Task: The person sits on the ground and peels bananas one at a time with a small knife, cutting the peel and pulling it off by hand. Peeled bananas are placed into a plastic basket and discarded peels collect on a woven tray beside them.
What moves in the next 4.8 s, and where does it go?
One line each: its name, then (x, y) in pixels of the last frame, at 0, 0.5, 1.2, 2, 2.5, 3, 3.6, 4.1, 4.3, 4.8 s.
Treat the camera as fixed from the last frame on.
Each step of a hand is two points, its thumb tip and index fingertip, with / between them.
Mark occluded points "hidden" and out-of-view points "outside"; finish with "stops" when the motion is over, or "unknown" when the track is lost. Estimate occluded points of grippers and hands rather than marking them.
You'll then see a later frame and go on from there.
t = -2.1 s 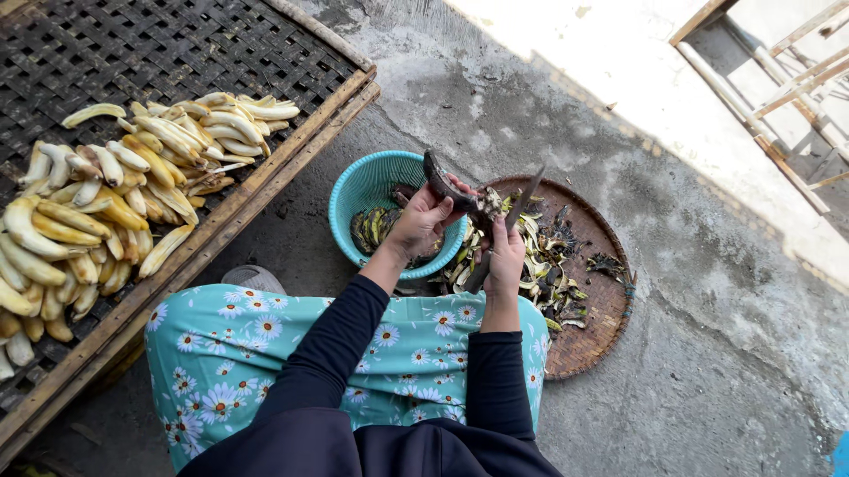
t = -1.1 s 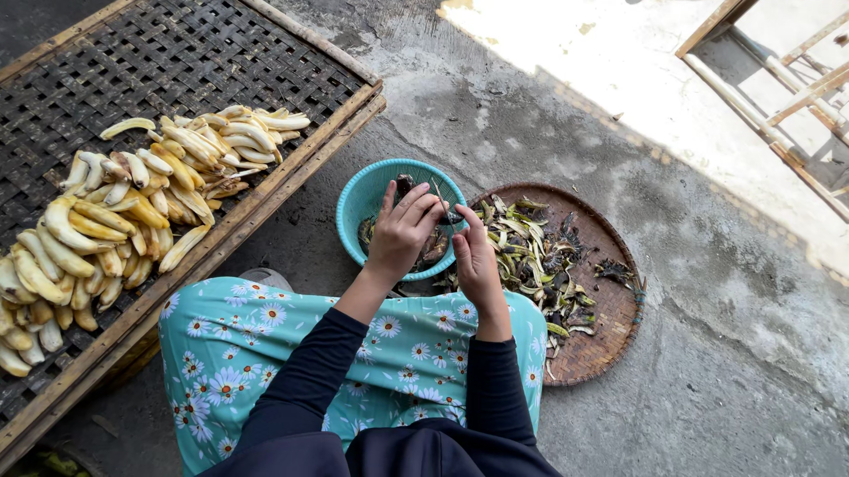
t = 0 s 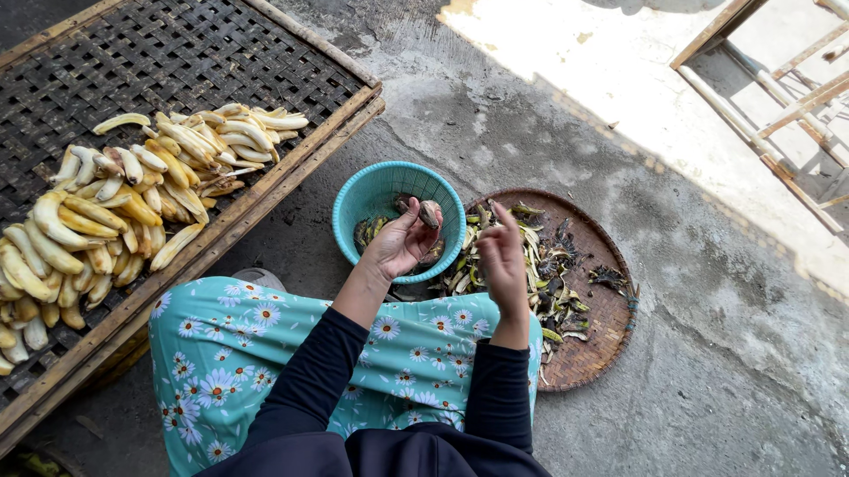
small knife: (488, 228) (426, 236) (543, 246) (479, 245) (557, 274) (562, 257) (560, 252) (560, 250) stops
dark overripe banana: (427, 215) (436, 225) (442, 233) (450, 211) (557, 250) hidden hidden hidden hidden hidden
bunch of green-black bananas: (371, 233) (371, 233) (371, 233) (371, 233) (371, 233) (371, 233) (389, 234) (389, 231) (388, 226) (401, 196)
left hand: (413, 201)/(429, 206) (421, 206)/(437, 218) (429, 227)/(449, 224) (460, 217)/(455, 205) (519, 243)/(510, 242) (410, 241)/(408, 232) (391, 264)/(380, 272) (396, 256)/(376, 261) (400, 251)/(371, 259) (400, 218)/(397, 207)
right hand: (489, 240)/(497, 212) (440, 259)/(441, 223) (551, 233)/(553, 237) (480, 241)/(483, 213) (567, 253)/(571, 249) (570, 249)/(572, 245) (567, 248)/(564, 243) (564, 247)/(560, 240) (563, 246)/(558, 239) (559, 245)/(552, 240)

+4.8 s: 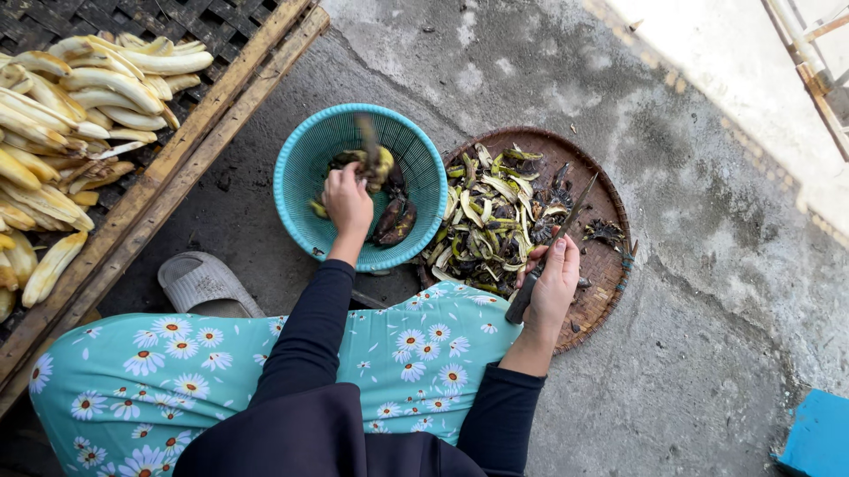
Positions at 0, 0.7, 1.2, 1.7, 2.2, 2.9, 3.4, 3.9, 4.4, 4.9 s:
small knife: (554, 245) (541, 250) (518, 253) (361, 220) (317, 224) (379, 239) (430, 247) (315, 252) (373, 231) (359, 256)
bunch of green-black bananas: (358, 170) (318, 207) stops
small banana: hidden hidden (362, 196) (335, 199) (308, 228) (334, 235) (227, 163) (290, 186) (352, 228) (334, 232)
left hand: (362, 181)/(357, 168) (401, 217)/(402, 206) (361, 178)/(364, 179) (346, 199)/(341, 169) (320, 235)/(319, 208) (332, 237)/(336, 217) (213, 162)/(216, 137) (298, 190)/(302, 178) (340, 238)/(360, 214) (311, 221)/(360, 220)
right hand: (562, 242)/(553, 230) (552, 237)/(544, 227) (530, 230)/(525, 218) (370, 244)/(391, 194) (332, 258)/(351, 211) (393, 232)/(366, 235) (458, 226)/(427, 226) (332, 277)/(355, 219) (379, 259)/(377, 217) (374, 280)/(359, 244)

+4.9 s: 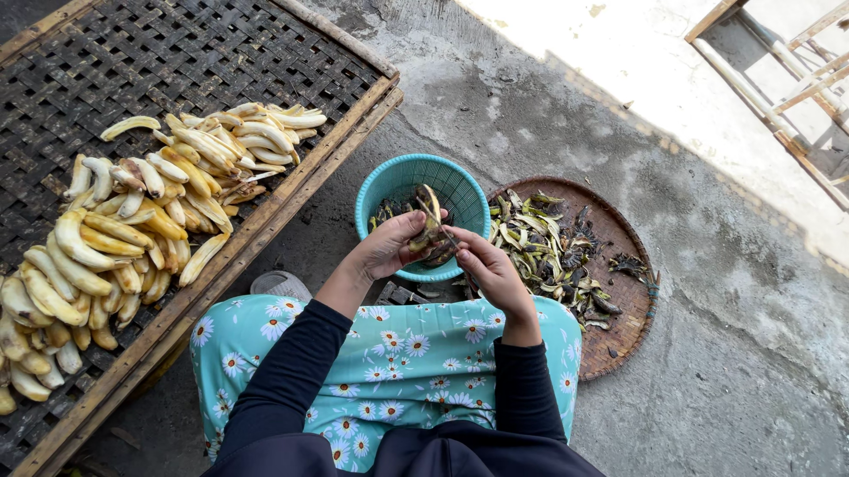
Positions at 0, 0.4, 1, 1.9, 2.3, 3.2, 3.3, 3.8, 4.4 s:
small knife: (448, 236) (524, 253) (448, 222) (480, 230) (553, 228) (378, 251) (380, 251) (391, 225) (446, 241)
small banana: (428, 221) (436, 237) (421, 220) (433, 229) (396, 232) (375, 223) (377, 224) (401, 240) (395, 226)
left hand: (416, 210)/(445, 216) (428, 235)/(449, 221) (423, 223)/(425, 213) (442, 236)/(436, 217) (381, 193)/(383, 177) (345, 190)/(362, 191) (351, 192)/(368, 193) (377, 203)/(395, 206) (395, 202)/(402, 188)
right hand: (460, 253)/(448, 228) (537, 221)/(546, 204) (443, 242)/(447, 228) (468, 228)/(461, 233) (539, 224)/(549, 220) (395, 271)/(388, 232) (396, 268)/(390, 230) (411, 254)/(403, 216) (432, 235)/(420, 200)

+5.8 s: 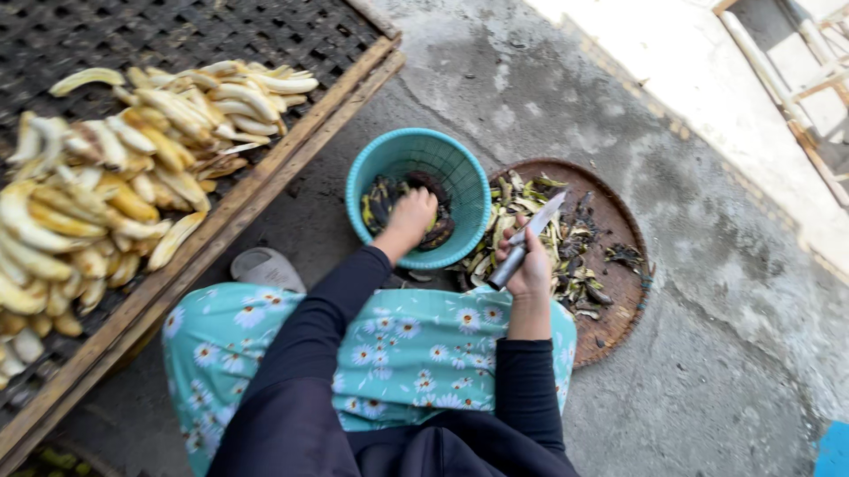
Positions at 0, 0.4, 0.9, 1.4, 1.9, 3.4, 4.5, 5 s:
small knife: (525, 241) (513, 229) (510, 223) (465, 203) (441, 212) (467, 218) (478, 212) (569, 227)
small banana: hidden hidden (442, 186) (429, 186) (404, 190) (439, 223) (443, 236) (396, 186)
left hand: (424, 207)/(427, 195) (445, 215)/(450, 193) (450, 191)/(438, 179) (442, 210)/(456, 192) (422, 220)/(434, 205) (428, 216)/(438, 200) (449, 239)/(449, 223) (369, 186)/(380, 182)
right hand: (530, 226)/(519, 214) (512, 221)/(504, 211) (514, 212)/(503, 201) (473, 226)/(478, 191) (452, 239)/(450, 210) (453, 241)/(452, 239) (460, 229)/(459, 226) (536, 226)/(556, 216)

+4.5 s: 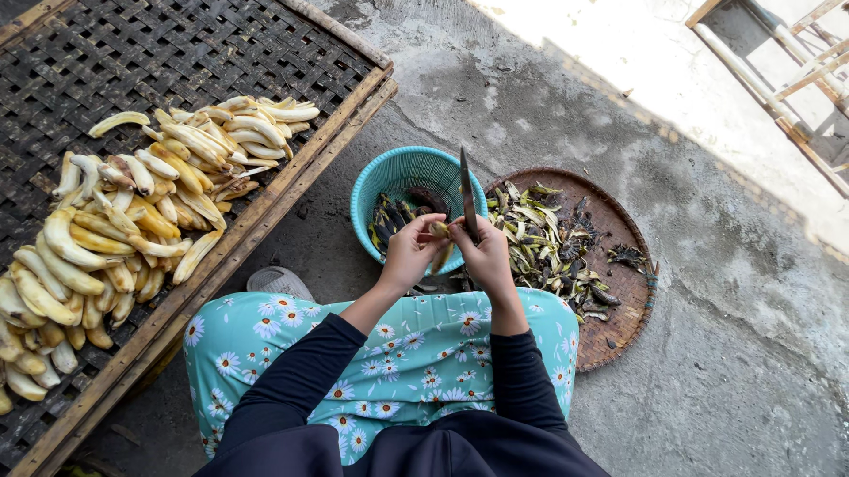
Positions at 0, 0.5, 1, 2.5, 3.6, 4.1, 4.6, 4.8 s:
small knife: (470, 212) (558, 222) (462, 227) (473, 237) (386, 251) (392, 239) (411, 239) (438, 232)
small banana: (439, 238) (393, 198) (406, 209) (378, 207) (371, 224) (388, 236) (396, 231) (395, 226)
left hand: (445, 241)/(444, 226) (369, 198)/(379, 195) (399, 210)/(395, 201) (355, 182)/(372, 166) (338, 192)/(362, 190) (366, 199)/(383, 203) (381, 206)/(406, 197) (405, 197)/(411, 186)
right hand: (453, 228)/(453, 226) (527, 223)/(545, 213) (451, 233)/(453, 224) (485, 230)/(478, 206) (403, 266)/(394, 232) (408, 260)/(404, 223) (417, 246)/(414, 210) (427, 235)/(427, 197)

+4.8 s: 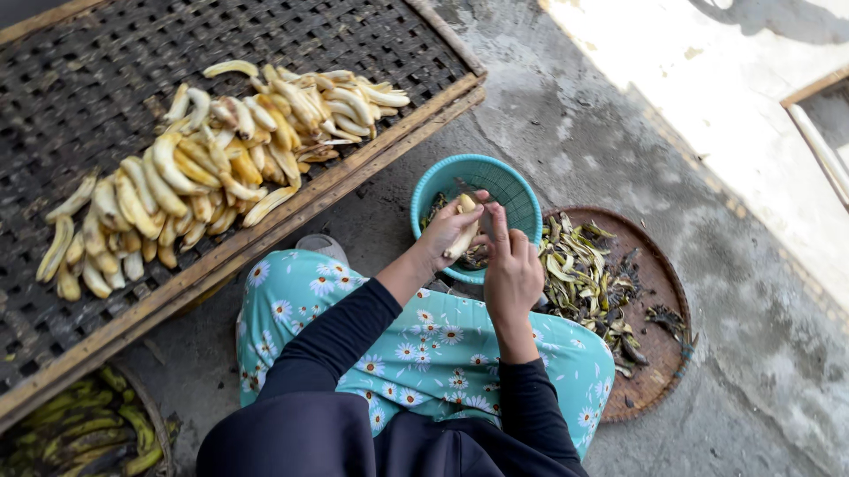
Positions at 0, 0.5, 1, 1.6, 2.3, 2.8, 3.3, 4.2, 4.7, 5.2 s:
small knife: (501, 245) (573, 234) (591, 280) (574, 277) (568, 258) (509, 230) (526, 243) (521, 233) (637, 253) (537, 256)
small banana: (463, 228) (190, 95) (185, 143) stops
small banana: hidden hidden hidden hidden (498, 209) (479, 211) (498, 228) (497, 228) (495, 239) (510, 260)
left hand: (474, 203)/(482, 195) (228, 116)/(202, 82) (428, 194)/(434, 191) (493, 238)/(494, 217) (510, 211)/(510, 200) (498, 229)/(506, 218) (499, 240)/(507, 219) (496, 231)/(499, 211) (499, 234)/(508, 228) (514, 259)/(519, 243)
right hand: (490, 245)/(501, 208) (565, 248)/(596, 230) (612, 272)/(588, 260) (593, 270)/(569, 256) (583, 251)/(568, 238) (514, 252)/(523, 223) (540, 238)/(514, 246) (505, 255)/(506, 249) (596, 257)/(614, 252) (527, 245)/(531, 234)

